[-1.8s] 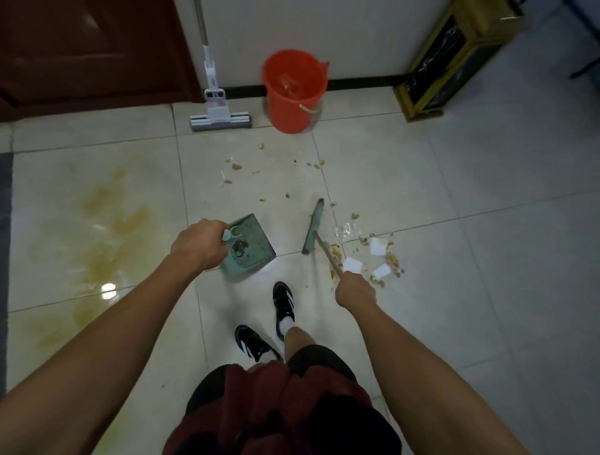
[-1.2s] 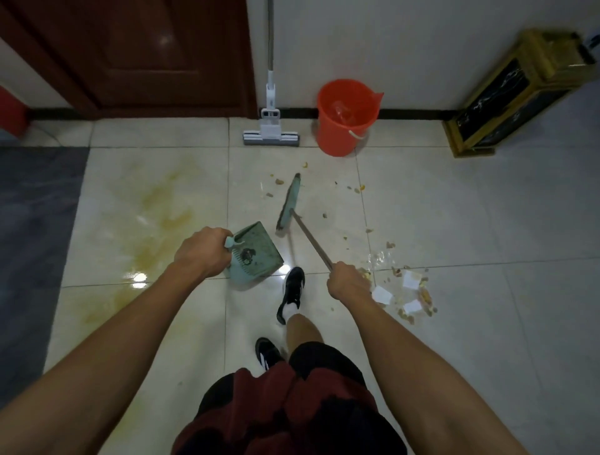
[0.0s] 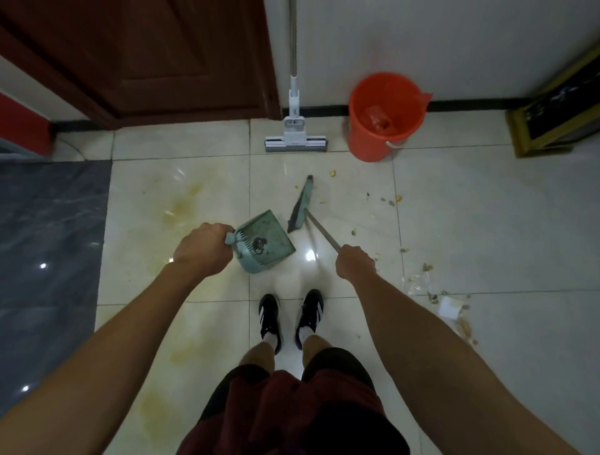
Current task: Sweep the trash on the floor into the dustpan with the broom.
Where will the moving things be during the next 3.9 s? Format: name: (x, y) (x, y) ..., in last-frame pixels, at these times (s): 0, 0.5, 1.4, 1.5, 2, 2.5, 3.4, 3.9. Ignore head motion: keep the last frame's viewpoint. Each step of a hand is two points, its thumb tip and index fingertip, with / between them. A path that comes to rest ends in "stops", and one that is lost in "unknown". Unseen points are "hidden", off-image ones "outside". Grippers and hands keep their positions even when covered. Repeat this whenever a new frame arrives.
green long-handled dustpan: (262, 243) (302, 251) (300, 249) (294, 238) (267, 190) (262, 173) (334, 201) (311, 231)
green broom with yellow handle tip: (311, 217) (363, 263) (357, 238) (347, 224) (305, 167) (318, 159) (400, 258) (372, 241)
left hand: (224, 245)/(233, 245) (277, 239)/(284, 237) (280, 229)/(284, 228) (274, 218)/(279, 217) (239, 179)/(247, 181) (240, 155)/(244, 156) (309, 192)/(321, 188) (278, 217)/(290, 213)
right hand: (347, 261)/(345, 258) (382, 325)/(383, 321) (371, 310)/(374, 305) (363, 291)/(366, 286) (337, 222)/(336, 219) (341, 209)/(341, 210) (396, 306)/(398, 304) (373, 314)/(376, 309)

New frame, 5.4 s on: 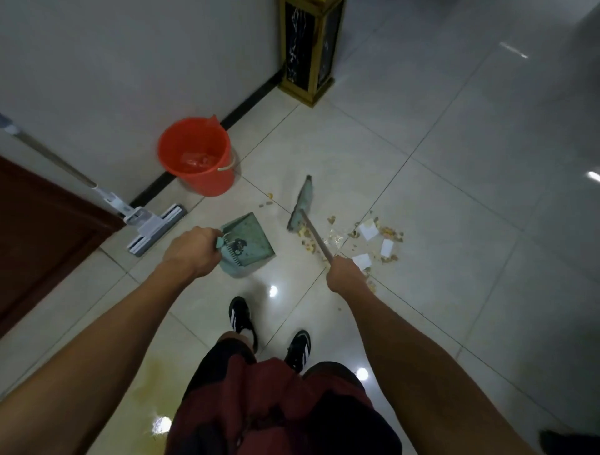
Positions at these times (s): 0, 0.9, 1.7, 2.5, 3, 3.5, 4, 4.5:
green long-handled dustpan: (245, 245) (178, 179) (272, 192) (329, 179) (314, 123) (331, 132) (364, 121) (390, 93)
green broom with yellow handle tip: (308, 223) (218, 160) (326, 208) (373, 187) (346, 152) (372, 177) (398, 153) (409, 149)
pile of paper scraps and peels: (361, 248) (361, 248) (360, 243) (363, 242) (363, 242) (368, 225) (385, 186) (400, 162)
left hand: (214, 251)/(222, 244) (155, 178)/(161, 177) (251, 186)/(256, 185) (315, 155)/(316, 156) (298, 107)/(304, 113) (323, 116)/(326, 119) (356, 101)/(359, 107) (388, 78)/(389, 79)
right hand: (335, 270)/(337, 266) (246, 194)/(251, 196) (346, 247)/(348, 247) (378, 237)/(378, 239) (347, 197)/(346, 200) (366, 212)/(367, 218) (381, 194)/(377, 197) (382, 173)/(380, 178)

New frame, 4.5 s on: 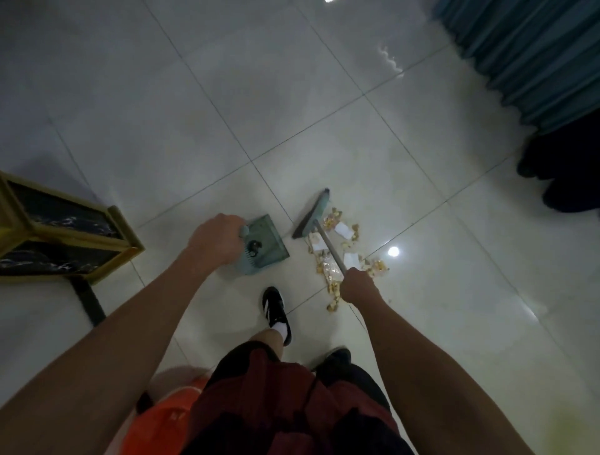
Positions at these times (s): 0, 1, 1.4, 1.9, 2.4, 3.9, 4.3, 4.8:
green long-handled dustpan: (261, 245) (291, 198) (300, 176) (317, 214) (334, 204) (397, 171) (407, 175) (362, 170)
green broom with yellow handle tip: (321, 231) (338, 200) (344, 209) (355, 264) (387, 270) (399, 253) (393, 232) (364, 238)
pile of paper scraps and peels: (338, 253) (351, 237) (352, 231) (354, 268) (355, 264) (368, 236) (376, 234) (346, 237)
left hand: (236, 239)/(239, 239) (268, 189)/(272, 189) (283, 167)/(285, 168) (300, 201)/(304, 202) (320, 180)/(324, 188) (391, 144)/(391, 151) (404, 150)/(406, 160) (361, 140)/(361, 153)
right hand: (348, 283)/(348, 282) (343, 254)/(340, 254) (334, 261)/(335, 262) (328, 323)/(330, 320) (345, 312)/(345, 307) (358, 262)/(361, 262) (347, 242)/(350, 236) (311, 247)/(318, 247)

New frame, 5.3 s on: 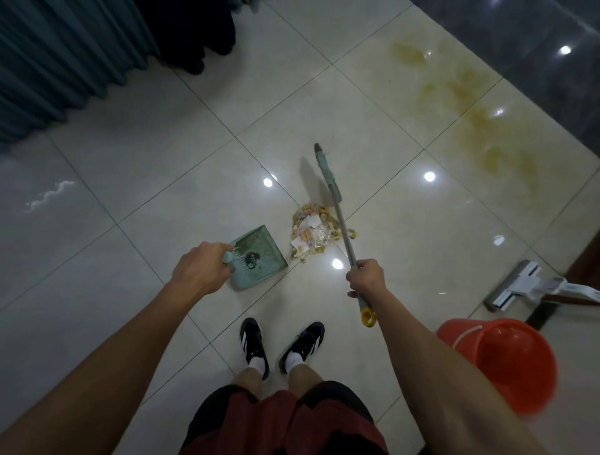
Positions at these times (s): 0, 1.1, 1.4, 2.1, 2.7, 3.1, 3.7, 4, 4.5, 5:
green long-handled dustpan: (257, 257) (255, 262) (255, 270) (222, 293) (202, 307) (175, 323) (151, 313) (168, 307) (202, 303) (223, 295)
green broom with yellow handle tip: (337, 206) (327, 235) (313, 254) (259, 293) (250, 292) (228, 269) (207, 255) (230, 266) (275, 280) (294, 242)
pile of paper scraps and peels: (316, 231) (304, 232) (293, 247) (234, 283) (206, 303) (180, 318) (157, 308) (175, 301) (206, 299) (227, 290)
left hand: (225, 262)/(233, 259) (223, 269)/(234, 267) (230, 280)/(235, 275) (203, 295)/(212, 293) (179, 311)/(184, 308) (146, 329)/(148, 326) (118, 327)/(126, 328) (137, 320)/(146, 317) (172, 303)/(185, 301) (194, 297)/(200, 295)
right hand: (351, 278)/(353, 268) (350, 282)/(350, 280) (340, 305)/(339, 304) (281, 361)/(289, 348) (280, 359)/(280, 358) (252, 329)/(253, 325) (228, 298)/(231, 288) (254, 321)/(256, 318) (291, 332)/(291, 332) (308, 293)/(309, 281)

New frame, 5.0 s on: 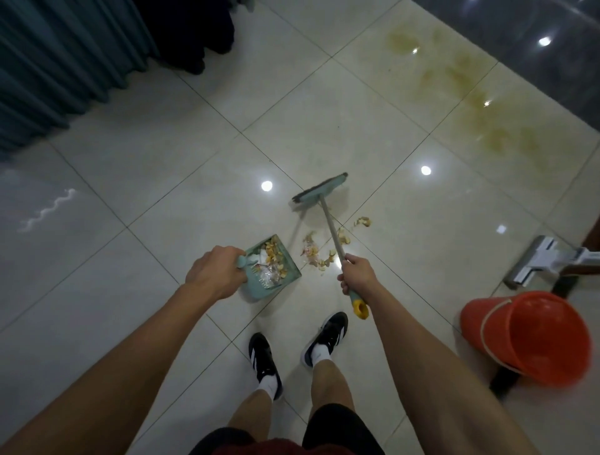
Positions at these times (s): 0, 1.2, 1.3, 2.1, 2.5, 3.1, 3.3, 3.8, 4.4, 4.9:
green long-handled dustpan: (268, 268) (280, 259) (287, 254) (295, 250) (268, 251) (254, 237) (257, 234) (248, 238) (211, 250) (215, 246)
green broom with yellow handle tip: (328, 216) (357, 216) (371, 208) (371, 242) (329, 263) (334, 263) (319, 259) (272, 256) (265, 248) (274, 215)
pile of paper scraps and peels: (269, 265) (282, 255) (287, 250) (296, 246) (270, 247) (256, 233) (259, 230) (250, 235) (216, 243) (218, 242)
left hand: (239, 271)/(244, 269) (252, 255)/(259, 254) (257, 248)/(264, 247) (262, 243)/(266, 247) (238, 245)/(247, 245) (227, 227)/(232, 225) (229, 227)/(238, 225) (220, 231)/(232, 227) (185, 241)/(193, 238) (179, 231)/(180, 234)
right hand: (349, 265)/(346, 255) (358, 289)/(354, 286) (371, 281)/(369, 277) (378, 304)/(378, 300) (332, 331)/(334, 326) (322, 320)/(328, 319) (301, 320)/(309, 318) (277, 314)/(275, 310) (267, 323)/(259, 318) (270, 277)/(271, 273)

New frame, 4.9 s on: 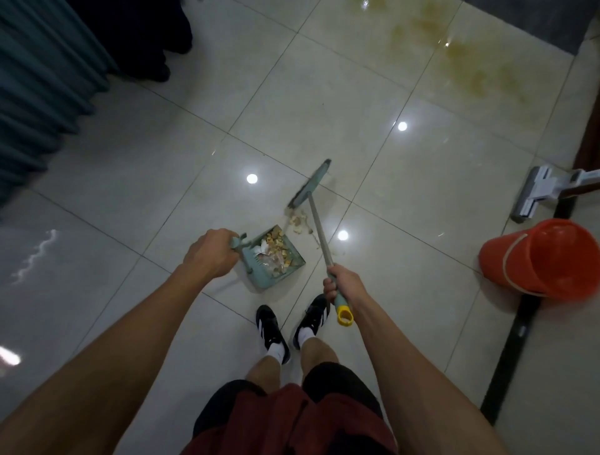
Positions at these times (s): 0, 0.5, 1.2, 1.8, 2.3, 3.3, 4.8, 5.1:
green long-handled dustpan: (272, 257) (282, 249) (246, 267) (244, 267) (254, 260) (205, 271) (192, 256) (196, 248)
green broom with yellow handle tip: (315, 213) (314, 214) (309, 271) (338, 253) (329, 275) (253, 269) (237, 262) (263, 248)
pile of paper scraps and peels: (274, 253) (284, 245) (249, 262) (247, 264) (258, 258) (208, 268) (195, 253) (199, 245)
left hand: (234, 252)/(237, 255) (243, 244)/(250, 246) (220, 252)/(221, 255) (226, 243)/(225, 245) (225, 244)/(228, 246) (175, 253)/(178, 255) (162, 245)/(167, 249) (166, 238)/(167, 242)
right hand: (329, 272)/(326, 269) (333, 270)/(330, 266) (310, 347)/(318, 340) (329, 347)/(337, 335) (330, 341)/(335, 338) (290, 351)/(289, 341) (271, 339)/(271, 331) (290, 333)/(297, 317)

